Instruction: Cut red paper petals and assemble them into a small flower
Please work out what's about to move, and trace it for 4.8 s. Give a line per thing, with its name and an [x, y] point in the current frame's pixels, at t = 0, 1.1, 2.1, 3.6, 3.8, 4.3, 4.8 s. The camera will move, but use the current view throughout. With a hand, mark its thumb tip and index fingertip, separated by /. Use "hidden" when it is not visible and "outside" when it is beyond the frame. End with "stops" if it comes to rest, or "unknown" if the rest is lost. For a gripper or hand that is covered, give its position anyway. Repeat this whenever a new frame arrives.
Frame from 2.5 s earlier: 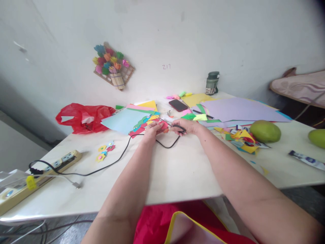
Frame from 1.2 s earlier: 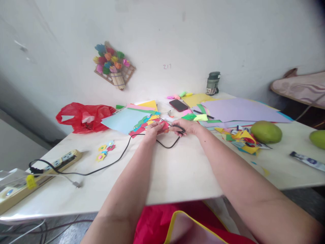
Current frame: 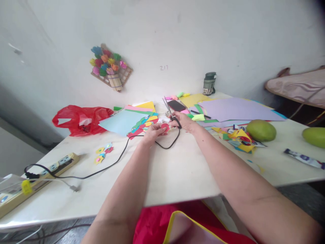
black-handled scissors: [171, 114] [172, 125] stops
left hand: [168, 128]/[165, 130] [162, 122]/[160, 125] stops
right hand: [169, 126]/[170, 119] [169, 130]/[172, 131] stops

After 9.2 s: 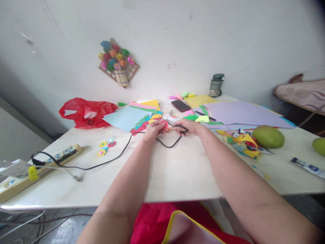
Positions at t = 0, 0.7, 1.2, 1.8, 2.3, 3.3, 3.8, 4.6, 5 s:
black-handled scissors: [175, 125] [175, 125] [174, 126] [174, 126] [175, 125] [175, 114] [174, 115] [174, 123] [174, 124]
left hand: [167, 124]/[164, 127] [168, 123]/[163, 127] [167, 124]/[164, 127] [167, 124]/[165, 127] [168, 124]/[165, 126] [172, 129]/[168, 130] [170, 127]/[167, 127] [165, 121]/[162, 123] [165, 122]/[158, 125]
right hand: [170, 130]/[176, 131] [170, 131]/[176, 132] [170, 131]/[175, 132] [171, 131]/[176, 132] [171, 131]/[177, 131] [172, 125]/[172, 118] [171, 125]/[170, 119] [171, 128]/[175, 129] [170, 129]/[176, 132]

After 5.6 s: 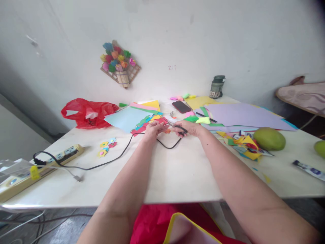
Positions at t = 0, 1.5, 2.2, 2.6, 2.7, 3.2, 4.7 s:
left hand: [165, 123]/[158, 127] [165, 123]/[157, 128] [165, 123]/[157, 127] [165, 123]/[157, 127] [165, 123]/[158, 127] [166, 124]/[158, 126] [166, 122]/[164, 125]

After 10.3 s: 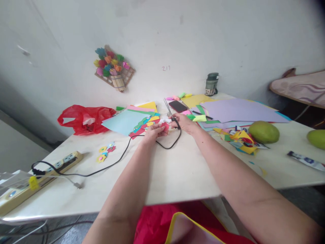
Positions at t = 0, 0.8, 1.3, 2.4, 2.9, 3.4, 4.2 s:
left hand: [166, 127]/[165, 129] [166, 126]/[164, 127] [165, 126]/[163, 124] [167, 128]/[164, 122] [168, 130]/[165, 127] [165, 126]/[161, 128] [170, 131]/[165, 131]

